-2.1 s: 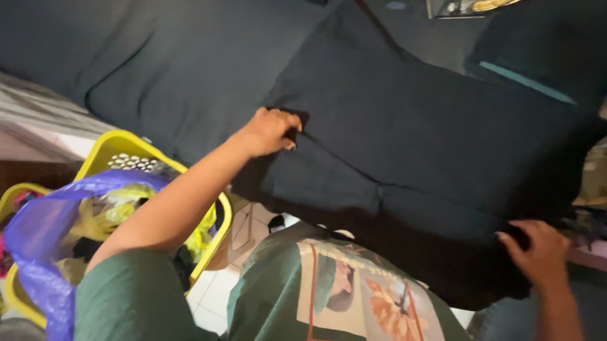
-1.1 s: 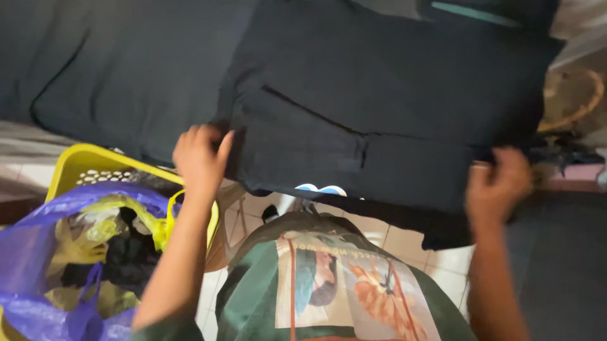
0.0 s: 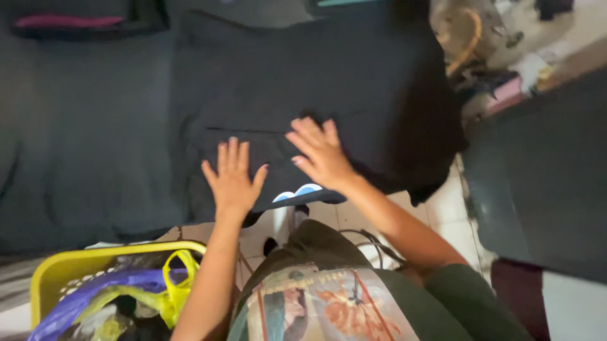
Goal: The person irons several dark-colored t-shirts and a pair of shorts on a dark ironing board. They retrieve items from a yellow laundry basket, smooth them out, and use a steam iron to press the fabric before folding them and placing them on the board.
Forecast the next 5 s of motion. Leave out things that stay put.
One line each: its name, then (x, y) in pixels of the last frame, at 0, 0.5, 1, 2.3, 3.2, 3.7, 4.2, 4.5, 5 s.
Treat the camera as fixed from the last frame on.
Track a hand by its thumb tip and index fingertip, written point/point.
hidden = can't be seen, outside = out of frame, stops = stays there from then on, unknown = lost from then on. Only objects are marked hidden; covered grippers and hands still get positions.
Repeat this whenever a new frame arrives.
black t-shirt with blue lettering and clock print: (318, 109) (327, 135) (335, 133) (313, 171) (308, 175) (299, 167) (304, 168) (297, 169) (296, 162)
left hand: (264, 169)/(243, 143) (230, 151)/(214, 134) (188, 67)/(170, 62) (168, 189)/(168, 182) (164, 142)/(146, 136) (187, 138)/(165, 133) (187, 178)/(163, 169) (205, 177)/(177, 156) (179, 165)/(152, 150)
right hand: (297, 164)/(292, 136) (467, 115)/(467, 108) (383, 68)/(391, 44) (453, 179)/(449, 177) (324, 147)/(329, 141) (283, 155)/(294, 139) (275, 145)/(279, 123) (269, 159)/(268, 124) (233, 167)/(228, 135)

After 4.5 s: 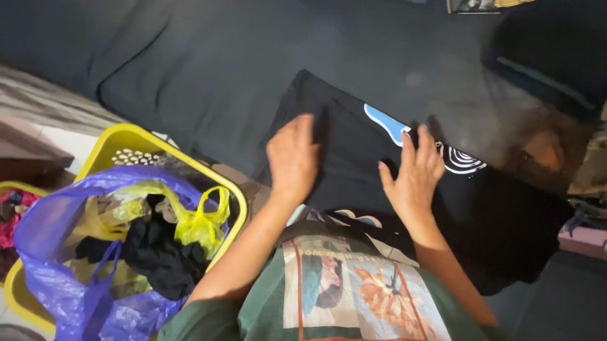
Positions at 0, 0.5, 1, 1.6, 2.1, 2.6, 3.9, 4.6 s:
black t-shirt with blue lettering and clock print: (408, 188) (403, 181) (402, 189) (417, 207) (416, 193) (446, 191) (440, 185) (437, 186)
left hand: (318, 149)/(311, 120) (298, 126)/(285, 102) (270, 153)/(246, 144) (346, 216)/(354, 196) (298, 183)/(298, 162) (344, 155)/(343, 132) (346, 95)/(340, 79) (444, 182)/(446, 145)
right hand: (380, 164)/(402, 134) (340, 153)/(352, 123) (281, 115)/(294, 83) (391, 145)/(352, 132) (396, 135)/(358, 116) (398, 169)/(418, 145) (580, 191)/outside (523, 213)/(549, 200)

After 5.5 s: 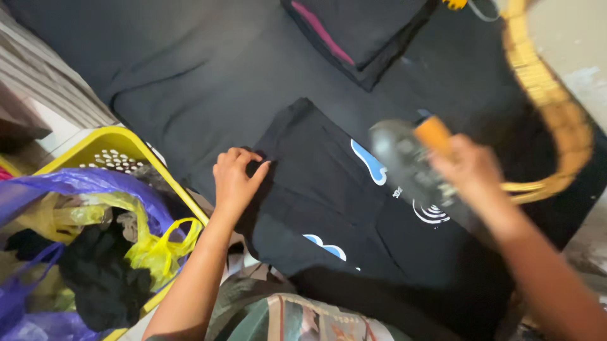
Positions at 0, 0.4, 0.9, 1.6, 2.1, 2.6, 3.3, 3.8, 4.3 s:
black t-shirt with blue lettering and clock print: (384, 223) (394, 213) stops
steam iron with wooden handle and yellow hose: (417, 161) (349, 173) (349, 140) (321, 175) (393, 244) (521, 273) (505, 316) (523, 305) (499, 304)
left hand: (266, 163)/(259, 159) (314, 90)/(304, 79) (273, 107)/(266, 105) (227, 178)/(226, 176) (250, 222)/(246, 214) (386, 253)/(388, 248) (374, 239)/(376, 235) (362, 234)/(364, 230) (360, 234)/(363, 233)
right hand: (433, 155)/(448, 148) (349, 172)/(369, 133) (351, 130)/(366, 130) (331, 181)/(340, 169) (437, 265)/(446, 259) (570, 292)/(579, 293) outside outside/(586, 325) (529, 324)/(539, 315)

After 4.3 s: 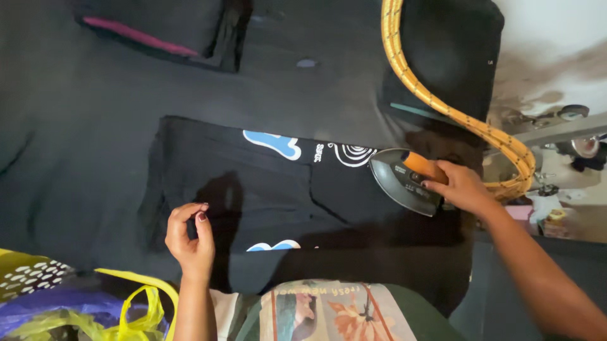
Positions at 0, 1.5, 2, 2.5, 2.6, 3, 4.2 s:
black t-shirt with blue lettering and clock print: (308, 194) (278, 182) (261, 181) (230, 169) (227, 170) (232, 167) (398, 152)
steam iron with wooden handle and yellow hose: (410, 180) (296, 43) stops
left hand: (200, 211)/(199, 209) (297, 217)/(283, 185) (194, 181)/(228, 167) (162, 167)/(137, 150) (177, 165)/(143, 138) (209, 138)/(190, 110) (192, 176)/(178, 156)
right hand: (424, 184)/(432, 171) (410, 199)/(435, 194) (290, 181)/(302, 132) (268, 203)/(263, 189) (284, 179)/(284, 164) (252, 158)/(267, 130) (338, 174)/(346, 156)

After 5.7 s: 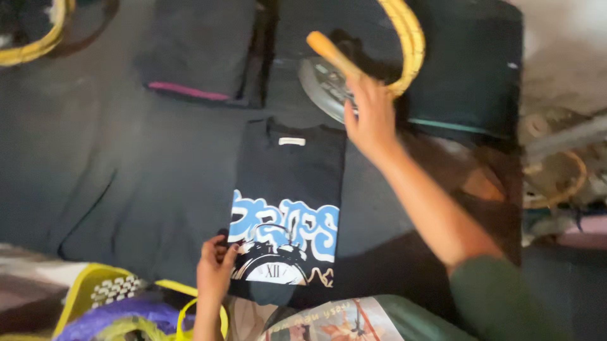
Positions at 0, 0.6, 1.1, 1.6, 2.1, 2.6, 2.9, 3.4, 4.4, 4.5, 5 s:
steam iron with wooden handle and yellow hose: (337, 83) (315, 142) (310, 164) (320, 127) (268, 131) (291, 152) (319, 144) (344, 120) (335, 143) (330, 160) (333, 97)
left hand: (236, 244)/(225, 235) (249, 264)/(246, 267) (249, 258)/(235, 251) (250, 251)/(237, 244) (260, 253)/(251, 255) (256, 259)/(250, 262) (257, 265)/(251, 266) (247, 199)/(237, 191) (212, 113)/(209, 113) (197, 137)/(193, 133) (240, 219)/(240, 217)
right hand: (350, 108)/(358, 79) (315, 131)/(327, 121) (307, 165)/(319, 151) (318, 122)/(328, 112) (266, 126)/(269, 114) (300, 141)/(305, 132) (328, 139)/(336, 129) (347, 112)/(360, 99) (344, 131)/(350, 124) (339, 149)/(344, 137) (343, 85)/(350, 75)

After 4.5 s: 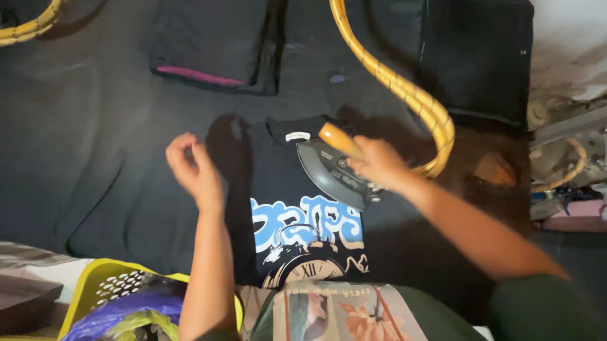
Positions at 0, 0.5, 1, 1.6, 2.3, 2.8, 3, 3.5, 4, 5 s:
black t-shirt with blue lettering and clock print: (306, 204) (306, 204) (295, 208) (439, 281) (535, 59) (509, 75) (494, 63) stops
steam iron with wooden handle and yellow hose: (337, 169) (341, 101) (366, 82) stops
plain dark garment: hidden hidden hidden hidden hidden hidden outside outside outside (371, 224)
left hand: (199, 146)/(196, 142) (243, 232)/(243, 229) (251, 245)/(241, 241) (366, 259)/(379, 246) (494, 76)/(500, 58) (460, 115)/(459, 106) (449, 157)/(446, 139) (304, 304)/(302, 287) outside (279, 240)/(276, 217)
right hand: (349, 161)/(354, 149) (353, 91)/(361, 81) (334, 176)/(351, 174) (537, 277)/(508, 243) (585, 104)/(598, 78) (539, 126)/(563, 110) (487, 157)/(512, 134) (320, 300)/(313, 267) (249, 335)/(238, 317) (440, 192)/(432, 169)

